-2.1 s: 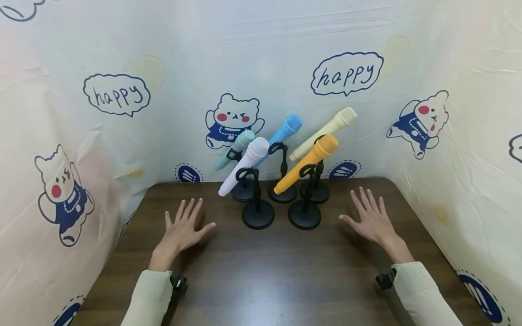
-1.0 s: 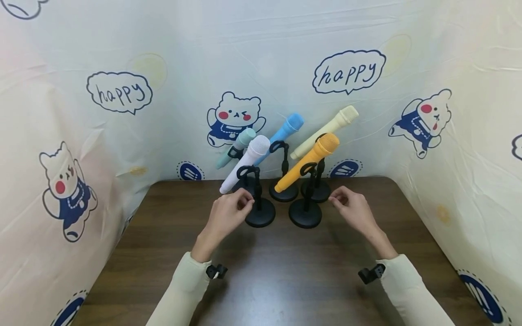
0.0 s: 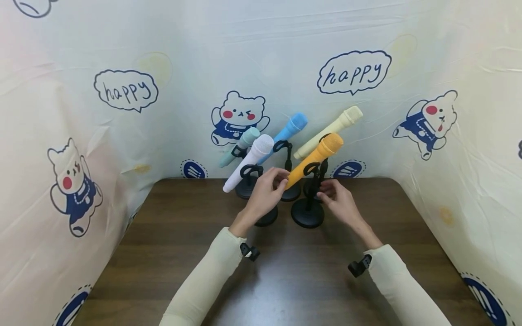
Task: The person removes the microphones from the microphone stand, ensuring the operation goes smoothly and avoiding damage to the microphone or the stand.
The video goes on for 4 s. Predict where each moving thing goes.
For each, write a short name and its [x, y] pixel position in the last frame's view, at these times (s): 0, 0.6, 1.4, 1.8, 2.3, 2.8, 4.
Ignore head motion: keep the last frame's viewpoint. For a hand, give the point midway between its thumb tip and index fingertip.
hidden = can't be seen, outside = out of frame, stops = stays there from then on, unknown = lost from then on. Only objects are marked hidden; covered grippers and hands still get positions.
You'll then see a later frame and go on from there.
orange microphone: [312, 161] [312, 161] [312, 162] [314, 164] [307, 169] [297, 173] [282, 191]
black microphone stand: [310, 200] [309, 200] [309, 200] [309, 204] [306, 209] [295, 217] [284, 230]
left hand: [281, 178] [300, 163] [305, 164] [305, 169] [297, 174] [286, 181] [271, 197]
right hand: [313, 189] [307, 188] [305, 191] [304, 194] [299, 201] [288, 208] [275, 225]

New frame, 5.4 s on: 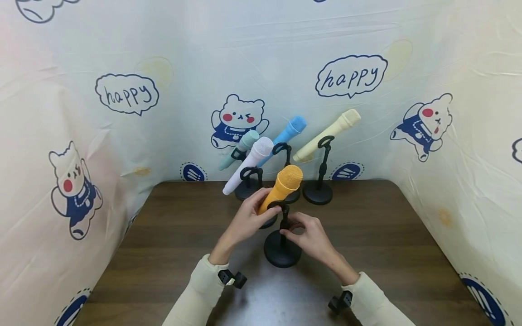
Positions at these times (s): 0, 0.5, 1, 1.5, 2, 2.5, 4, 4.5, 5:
orange microphone: [278, 193] [271, 200] [270, 202] [271, 202] [270, 202] [270, 202] [270, 193] [270, 186] [268, 176]
left hand: [272, 201] [268, 203] [267, 204] [267, 203] [264, 195] [267, 192] [267, 180] [267, 170] [265, 159]

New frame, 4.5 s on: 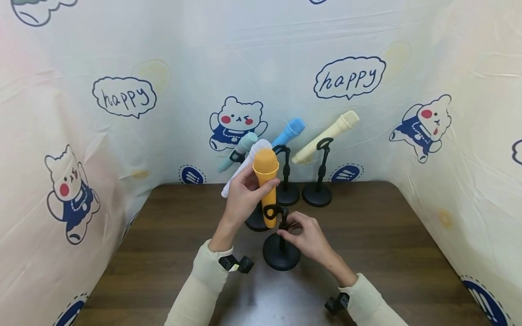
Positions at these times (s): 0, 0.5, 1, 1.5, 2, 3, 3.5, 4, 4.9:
orange microphone: [268, 188] [267, 178] [259, 164] [237, 160] [206, 163] [168, 184] [155, 201] [148, 215] [143, 231]
left hand: [266, 173] [263, 161] [251, 147] [227, 136] [202, 139] [173, 163] [159, 181] [151, 195] [140, 221]

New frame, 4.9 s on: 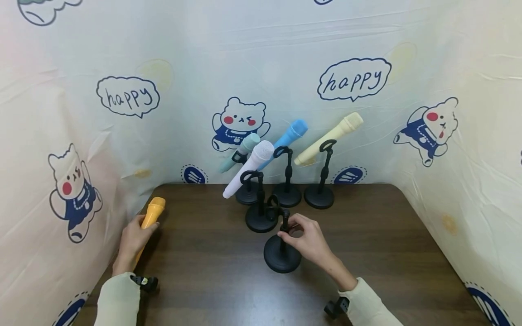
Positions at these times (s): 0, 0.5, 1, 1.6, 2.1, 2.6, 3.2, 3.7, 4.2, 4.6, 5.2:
orange microphone: [144, 231] [143, 239] stops
left hand: [142, 220] [143, 225] [144, 225] [155, 205] [208, 197] [262, 205] [268, 207] stops

